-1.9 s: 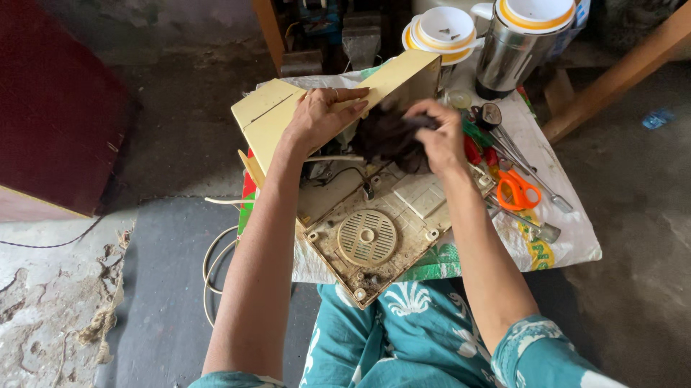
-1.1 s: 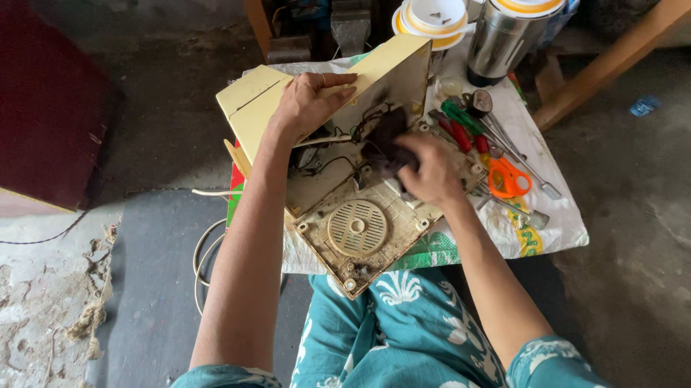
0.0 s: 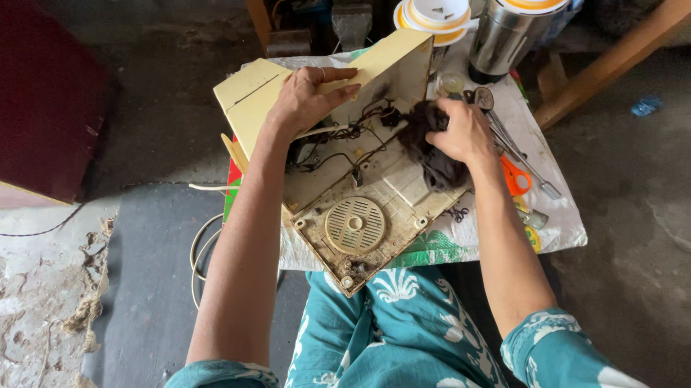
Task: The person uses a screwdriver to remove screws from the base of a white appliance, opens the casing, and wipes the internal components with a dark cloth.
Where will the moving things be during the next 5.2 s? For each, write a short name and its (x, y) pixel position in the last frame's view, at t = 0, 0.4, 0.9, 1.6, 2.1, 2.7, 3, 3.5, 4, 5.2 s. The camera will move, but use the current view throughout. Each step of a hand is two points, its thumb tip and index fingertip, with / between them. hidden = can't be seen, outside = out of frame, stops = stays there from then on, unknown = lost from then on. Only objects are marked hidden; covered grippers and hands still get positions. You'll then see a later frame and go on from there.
dark cloth: (432, 149) (419, 153) (436, 130) (357, 159) (345, 193) (341, 195) (435, 152) (422, 154) (418, 148) (441, 148)
left hand: (355, 93)/(350, 74) (357, 93)/(352, 74) (356, 95)/(351, 77) (356, 95)/(350, 75) (354, 95)/(348, 76) (353, 96)/(348, 78) (356, 110)/(345, 78) stops
right hand: (428, 142)/(427, 112) (423, 144)/(416, 122) (441, 114)/(447, 92) (365, 193)/(359, 168) (311, 201)/(296, 188) (334, 213)/(317, 204) (453, 144)/(449, 123) (395, 180)/(399, 147) (423, 153)/(419, 124) (450, 150)/(452, 124)

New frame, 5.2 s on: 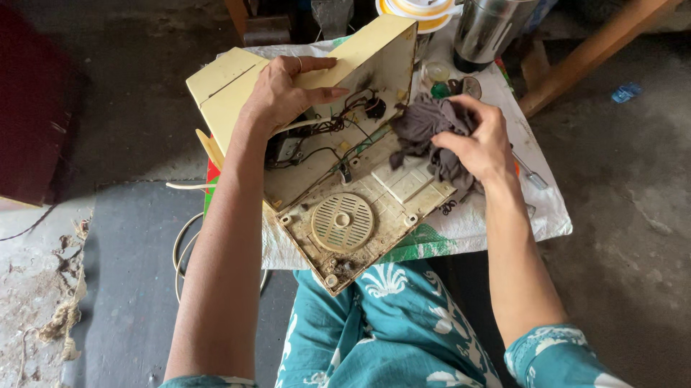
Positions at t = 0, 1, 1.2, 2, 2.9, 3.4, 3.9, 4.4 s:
dark cloth: (432, 138) (405, 187) (405, 187) (405, 187) (405, 187) (398, 188) (457, 164) (428, 157)
right hand: (441, 141)/(443, 114) (424, 127)/(420, 118) (423, 126)/(419, 115) (437, 137)/(419, 110) unknown

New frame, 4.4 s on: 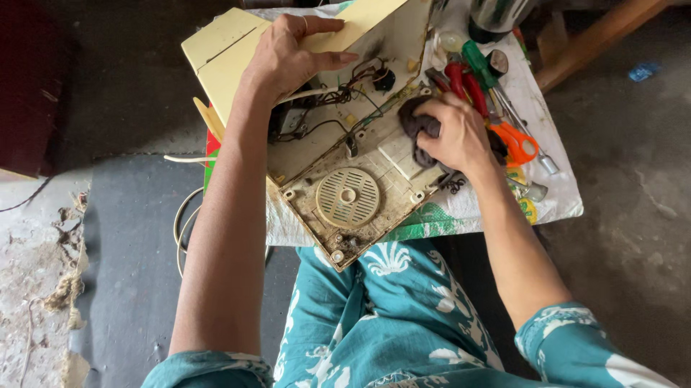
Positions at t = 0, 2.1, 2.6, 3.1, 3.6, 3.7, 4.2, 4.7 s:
dark cloth: (437, 135) (353, 211) (387, 161) (504, 106) (514, 115) stops
vented appliance base plate: (380, 179) (380, 179) (380, 179) (380, 179) (380, 165) (391, 156) (370, 128) (385, 135)
cream appliance casing: (304, 65) hidden (295, 76) (301, 65) stops
right hand: (422, 137)/(420, 114) (385, 204)/(370, 213) (423, 170)/(403, 167) (462, 131)/(476, 125) (437, 146)/(450, 129) (459, 114)/(459, 96) (413, 32)/(434, 32) (440, 52)/(444, 51)

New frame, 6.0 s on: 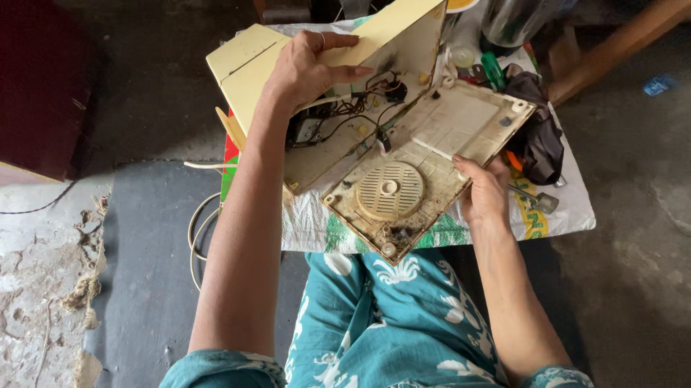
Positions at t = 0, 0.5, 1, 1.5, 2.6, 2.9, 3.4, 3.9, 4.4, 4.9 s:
vented appliance base plate: (426, 167) (405, 149) (397, 149) (397, 146) (397, 146) (397, 146) (397, 146) (397, 146) (404, 135) (402, 132)
cream appliance casing: (326, 80) (329, 82) (322, 86) (318, 77) (325, 76) (323, 79) (317, 73) (313, 76) stops
green-handled screwdriver: (494, 75) (494, 75) (494, 75) (494, 75) (492, 59) (497, 53) (515, 21) (407, 156) (428, 192) (373, 224)
left hand: (367, 77)/(351, 39) (369, 78)/(353, 42) (363, 78)/(351, 44) (361, 75)/(350, 39) (369, 72)/(357, 37) (365, 76)/(354, 40) (362, 73)/(352, 35) (366, 71)/(349, 40) (363, 202)/(322, 149) (357, 221)/(282, 174)
right hand: (457, 162)/(465, 147) (426, 164)/(432, 151) (419, 181)/(425, 202) (503, 166)/(504, 158) (487, 66)/(499, 56) (489, 64)/(497, 53) (491, 27)/(499, 7) (448, 145)/(458, 138) (467, 194)/(468, 184) (386, 235)/(389, 226)

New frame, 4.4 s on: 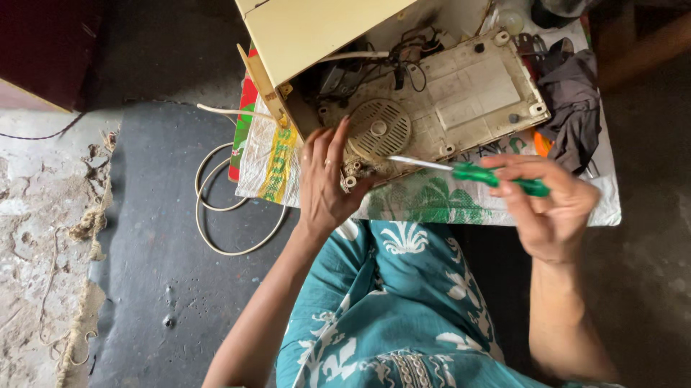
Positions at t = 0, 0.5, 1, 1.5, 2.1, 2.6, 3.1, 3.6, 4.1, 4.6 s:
green-handled screwdriver: (471, 174) (399, 200) (379, 195) (396, 193) (403, 156) (423, 142) (403, 182) (397, 179) (411, 164) (403, 172)
left hand: (378, 177)/(342, 115) (367, 196)/(295, 138) (370, 192)/(306, 135) (373, 187)/(321, 137) (372, 180)/(308, 134) (372, 180)/(307, 133) (374, 188)/(301, 110) stops
right hand: (493, 181)/(497, 170) (399, 213)/(404, 204) (390, 212)/(394, 206) (397, 200)/(404, 199) (411, 159)/(415, 157) (424, 144)/(427, 140) (410, 188)/(416, 190) (405, 186)/(411, 191) (417, 172)/(423, 173) (413, 175)/(419, 174)

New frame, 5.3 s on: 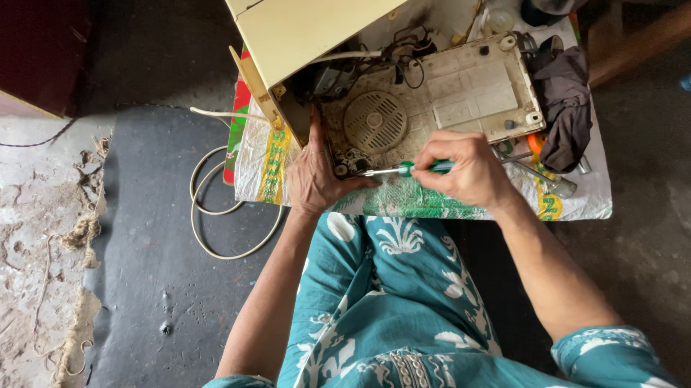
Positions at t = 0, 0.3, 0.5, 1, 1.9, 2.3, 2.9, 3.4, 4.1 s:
green-handled screwdriver: (408, 169) (423, 181) (400, 182) (411, 195) (422, 152) (407, 157) (451, 145) (430, 176) (419, 167)
right hand: (418, 170)/(423, 166) (426, 186)/(433, 185) (408, 189)/(415, 190) (417, 200)/(424, 202) (428, 159)/(432, 150) (418, 163)/(422, 155) (452, 151)/(459, 144) (430, 182)/(440, 182) (424, 176)/(435, 175)

